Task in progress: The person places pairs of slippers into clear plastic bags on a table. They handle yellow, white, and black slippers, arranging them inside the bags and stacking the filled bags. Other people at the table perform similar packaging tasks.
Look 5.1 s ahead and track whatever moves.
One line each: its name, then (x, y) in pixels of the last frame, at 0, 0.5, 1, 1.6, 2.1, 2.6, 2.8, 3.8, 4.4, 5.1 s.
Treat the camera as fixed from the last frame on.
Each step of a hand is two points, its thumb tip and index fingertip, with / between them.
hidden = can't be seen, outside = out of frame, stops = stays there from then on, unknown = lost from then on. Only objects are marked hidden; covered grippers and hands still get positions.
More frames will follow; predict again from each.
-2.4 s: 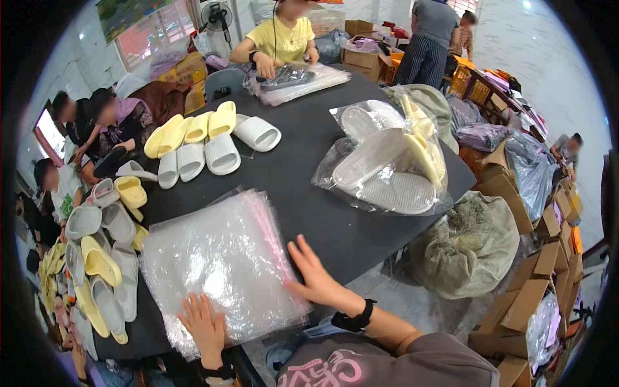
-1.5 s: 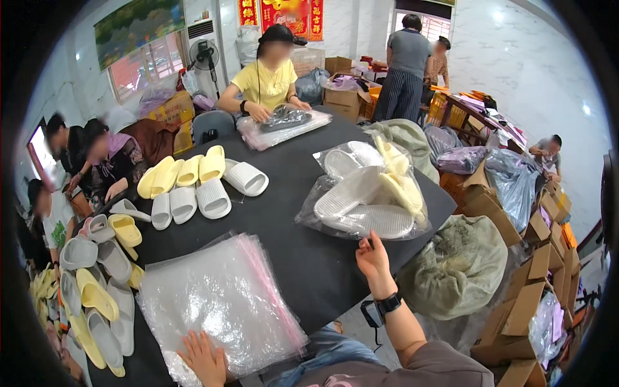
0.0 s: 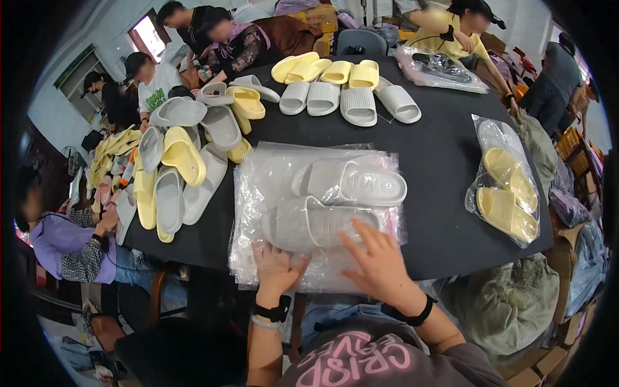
pair of light gray slippers: (335, 203) (335, 209) (335, 209) (335, 209) (335, 209) (323, 207) (329, 206) (385, 218) (338, 226) (303, 210)
clear plastic bag: (327, 213) (332, 223) (327, 223) (313, 227) (307, 228) (308, 226) (312, 225) (355, 227) stops
left hand: (306, 260)/(295, 237) (251, 260)/(241, 241) (259, 241)/(249, 220) (274, 249)/(257, 229) unknown
right hand: (348, 272)/(342, 234) (388, 281)/(386, 269) (366, 240)/(370, 239) (369, 198)/(371, 201) (355, 214)/(346, 185) (320, 220)/(321, 199) (329, 217)/(334, 206) (419, 242)/(426, 216) (369, 262)/(378, 232) (372, 271)/(379, 241)

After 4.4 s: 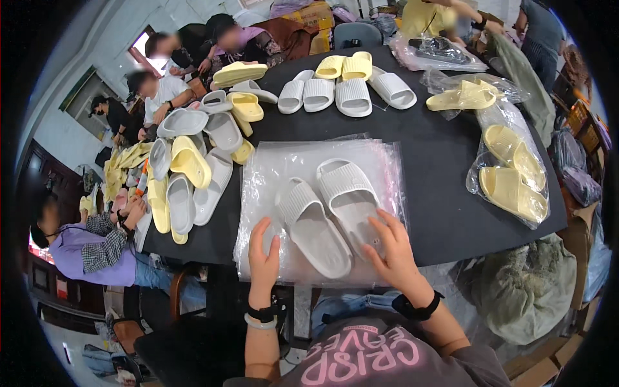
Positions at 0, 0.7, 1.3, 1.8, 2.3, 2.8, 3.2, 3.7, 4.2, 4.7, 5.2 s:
pair of light gray slippers: (334, 215) (298, 201) (161, 117) (182, 126) stops
pair of yellow slippers: (513, 176) (513, 176) (513, 176) (513, 176) (513, 176) (477, 168) (340, 159) (302, 217) (310, 219) stops
clear plastic bag: (510, 177) (510, 177) (510, 177) (510, 177) (510, 177) (474, 168) (336, 169) (307, 221) (311, 222) (314, 221) (312, 216)
left hand: (275, 238)/(266, 218) (277, 211)/(277, 198) (155, 135)/(147, 121) (285, 231)/(277, 207) (290, 236)/(281, 214) (290, 240)/(280, 217) (293, 242)/(286, 225) (255, 234)/(250, 221) (250, 238)/(244, 222) (265, 235)/(257, 218) (283, 234)/(270, 216)
right hand: (367, 248)/(373, 218) (373, 258)/(378, 227) (367, 260)/(370, 234) (372, 257)/(375, 232) (531, 199)/(552, 198) (515, 197)/(515, 184) (412, 207)/(419, 176) (374, 243)/(374, 219) (376, 222)/(367, 195) (389, 233)/(380, 221) (320, 233)/(314, 224)

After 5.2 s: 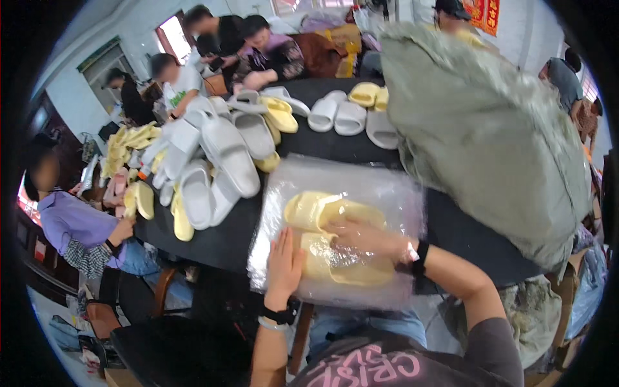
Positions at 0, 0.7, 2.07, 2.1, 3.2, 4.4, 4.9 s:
pair of yellow slippers: (337, 237) (439, 251) (347, 236) (348, 234) (192, 216) (218, 202) (217, 197)
left hand: (301, 250)/(288, 230) (315, 252)/(286, 229) (334, 257)/(335, 236) (340, 255)/(341, 232) (195, 223)/(195, 221) (239, 222)/(220, 199) (239, 221)/(220, 191)
right hand: (339, 254)/(333, 245) (454, 265)/(444, 257) (376, 259)/(385, 233) (376, 259)/(385, 233) (381, 262)/(381, 249) stops

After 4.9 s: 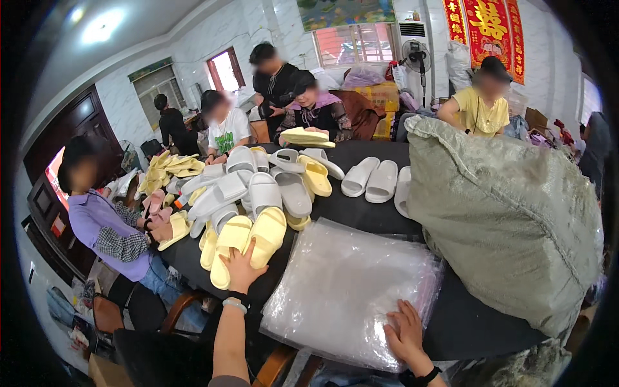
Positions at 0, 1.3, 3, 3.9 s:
left hand: (266, 270)/(252, 239) (288, 301)/(280, 281) (344, 310)/(336, 286) (343, 309)/(335, 287)
right hand: (386, 328)/(390, 317) (423, 329)/(439, 306) (478, 240)/(479, 235) (486, 245)/(485, 241)

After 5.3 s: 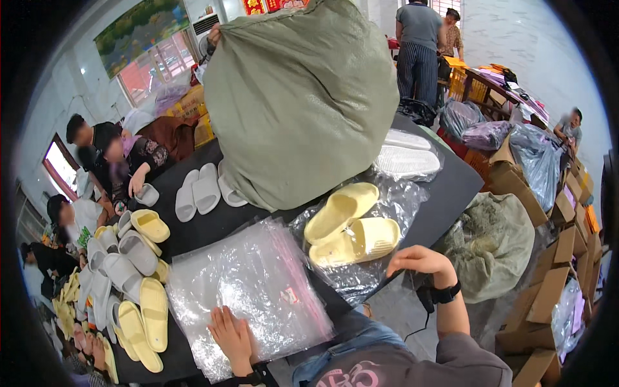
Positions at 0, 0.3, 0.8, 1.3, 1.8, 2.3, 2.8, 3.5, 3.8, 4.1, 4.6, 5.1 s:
yellow slipper: (356, 243) (356, 244) (358, 249) (377, 235) (369, 182) (309, 250) (318, 245) (305, 238) (336, 192) (399, 167) (367, 209) (367, 209)
yellow slipper: (340, 212) (341, 212) (349, 217) (395, 197) (342, 136) (225, 265) (225, 265) (225, 265) (266, 254) (393, 216) stops
clear plastic bag: (360, 237) (363, 240) (366, 242) (421, 199) (385, 145) (254, 284) (247, 286) (253, 304) (247, 303) (251, 300) (245, 304) (246, 305)
left hand: (242, 322)/(224, 309) (245, 322)/(225, 309) (249, 320)/(227, 307) (250, 320)/(228, 307) (245, 321)/(225, 307) (247, 321)/(227, 307) (218, 324)/(199, 308) (212, 337)/(212, 331) (214, 346)/(212, 341) (223, 357)/(220, 353) (223, 364)/(223, 360) (215, 372)/(208, 356)
right hand: (395, 266)/(388, 269) (405, 238)/(426, 218) (414, 216)/(409, 206) (463, 202)/(466, 185) (427, 141)/(417, 109) (291, 319)/(263, 308) (353, 265)/(331, 226) (330, 251)/(312, 234) (355, 207)/(354, 187) (417, 191)/(418, 169) (344, 290)/(321, 266) (335, 300)/(326, 301)

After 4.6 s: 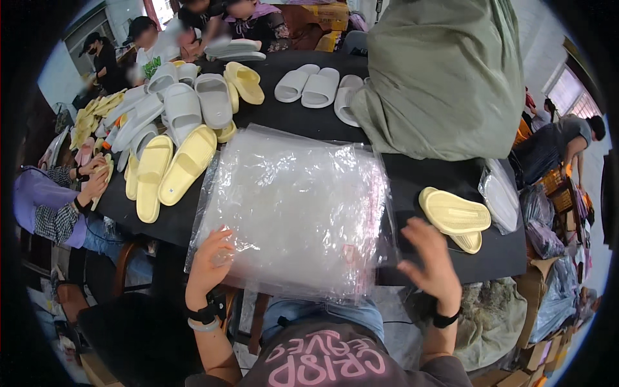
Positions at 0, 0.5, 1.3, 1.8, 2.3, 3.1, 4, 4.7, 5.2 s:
left hand: (228, 258)/(232, 253) (212, 260)/(219, 240) (242, 206)/(247, 173) (253, 198)/(236, 169) (210, 217)/(196, 200) (247, 249)/(237, 211) (262, 187)/(257, 163) (294, 252)/(290, 221) (294, 250)/(289, 221)
right hand: (402, 266)/(407, 231) (386, 269)/(382, 265) (343, 266)/(346, 231) (339, 228)/(356, 198) (338, 240)/(340, 205) (329, 259)/(328, 213) (325, 262)/(324, 213) (365, 261)/(369, 227) (452, 252)/(478, 230)

